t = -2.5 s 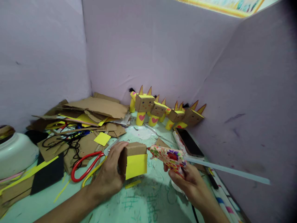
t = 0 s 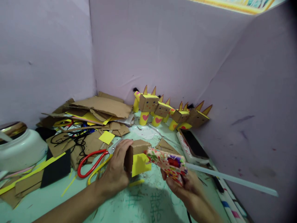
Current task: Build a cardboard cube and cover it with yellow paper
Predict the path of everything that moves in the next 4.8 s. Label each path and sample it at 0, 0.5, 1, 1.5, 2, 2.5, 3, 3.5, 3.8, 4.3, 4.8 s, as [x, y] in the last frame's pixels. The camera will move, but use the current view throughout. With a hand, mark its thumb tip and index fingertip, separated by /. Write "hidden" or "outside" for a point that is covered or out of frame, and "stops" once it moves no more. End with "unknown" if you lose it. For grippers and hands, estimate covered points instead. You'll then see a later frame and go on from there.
floral hot glue gun: [171, 164] [164, 168] [171, 163] [166, 166] [178, 152] [156, 148] stops
small yellow paper square: [107, 138] [107, 138] [107, 138] [107, 138] [107, 138] [107, 138] [108, 136] [132, 142] [145, 171] [151, 173] [136, 186]
left hand: [135, 163]/[134, 142] [132, 163]/[136, 143] [138, 167]/[133, 141] [137, 166]/[134, 142] [140, 173]/[133, 144] [135, 177]/[137, 149] [108, 138]/[104, 136] [132, 143]/[127, 147] [138, 154]/[132, 160] [125, 155]/[108, 171] [138, 180]/[129, 187]
right hand: [165, 175]/[166, 183] [159, 179]/[163, 188] [166, 173]/[169, 181] [162, 175]/[165, 184] [174, 161]/[170, 163] [154, 153]/[152, 152] [162, 154]/[161, 149] [165, 151]/[160, 150] [148, 165]/[152, 175] [153, 172]/[153, 175] unknown

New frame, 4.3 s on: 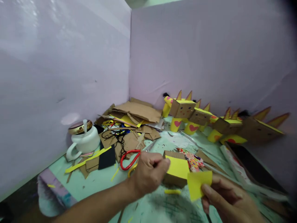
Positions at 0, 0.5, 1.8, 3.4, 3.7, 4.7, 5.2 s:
small yellow paper square: [199, 184] [189, 193] [179, 148] [140, 149] [141, 150] [143, 151] [140, 150]
left hand: [167, 158]/[153, 170] [183, 188]/[174, 191] [172, 146]/[170, 148] [137, 142]/[137, 148] [136, 146]/[137, 148] [138, 148]/[139, 145] [134, 141]/[136, 142]

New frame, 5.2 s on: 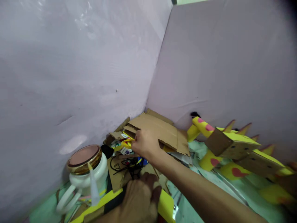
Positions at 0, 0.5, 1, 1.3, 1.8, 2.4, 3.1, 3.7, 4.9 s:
small yellow paper square: [166, 206] [173, 216] outside stops
left hand: [157, 187]/[158, 185] outside outside outside unknown

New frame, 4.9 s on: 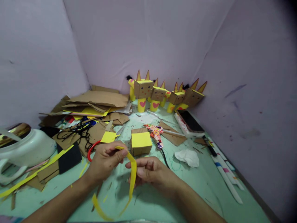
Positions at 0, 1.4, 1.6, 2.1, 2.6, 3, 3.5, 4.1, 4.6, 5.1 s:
long yellow paper strip: [133, 180] [142, 180] [135, 177] [128, 174] [132, 189] [131, 191] [130, 194] [134, 192] stops
left hand: [128, 149]/[125, 159] [135, 160]/[134, 163] [133, 157]/[130, 164] [129, 149]/[120, 161] [135, 163]/[125, 177] [138, 170]/[127, 180] [139, 171]/[126, 178] [139, 170]/[126, 178] [139, 158]/[134, 169] [136, 156]/[136, 170]
right hand: [138, 172]/[126, 168] [137, 168]/[133, 171] [131, 176]/[132, 170] [132, 198]/[133, 204] [139, 166]/[138, 162] [142, 156]/[140, 159] [144, 156]/[143, 158] [149, 152]/[148, 153] [139, 163]/[140, 170] [138, 164]/[139, 172]

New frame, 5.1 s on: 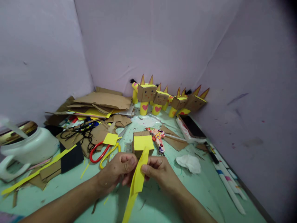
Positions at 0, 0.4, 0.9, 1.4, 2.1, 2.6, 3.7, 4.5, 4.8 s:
long yellow paper strip: [133, 194] [131, 195] [121, 188] [109, 164] [97, 140] stops
short yellow paper strip: [140, 175] [141, 175] [140, 175] [144, 174] [143, 153] [142, 131] [139, 134] stops
left hand: [139, 159]/[138, 173] [141, 156]/[138, 171] [123, 156]/[123, 162] unknown
right hand: [141, 167]/[141, 175] [141, 166]/[141, 174] [139, 167]/[141, 170] [141, 170]/[145, 172] [146, 157]/[150, 159] [150, 126]/[154, 135] [148, 129]/[153, 138] [148, 130]/[152, 130] [148, 130]/[151, 126]

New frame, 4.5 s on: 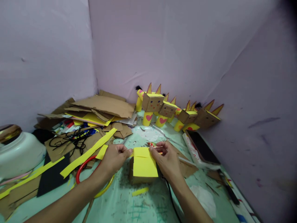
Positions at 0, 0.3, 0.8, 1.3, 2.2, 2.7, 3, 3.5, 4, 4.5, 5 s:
cardboard cube with yellow paper face: [144, 167] [144, 167] [147, 166] [145, 165] [150, 172] [149, 184] [152, 188] [154, 186] stops
short yellow paper strip: [141, 152] [139, 152] [146, 152] [145, 151] [144, 175] [152, 194] [153, 200] [149, 195] stops
left hand: [134, 150]/[127, 157] [130, 147]/[127, 145] [143, 163]/[148, 160] [139, 155]/[142, 148] [129, 154]/[133, 150] [145, 200]/[142, 160] [131, 194]/[145, 174] [135, 187]/[140, 194] [133, 191]/[141, 200] [130, 195]/[145, 198] [129, 190]/[150, 187]
right hand: [151, 147]/[155, 147] [150, 147]/[154, 142] [151, 147]/[155, 141] [166, 149]/[158, 149] [151, 187]/[160, 149] [168, 191]/[163, 154] [160, 214]/[165, 200] [160, 208]/[155, 212] [159, 214]/[154, 211] [158, 212]/[152, 205] [158, 212]/[149, 189]

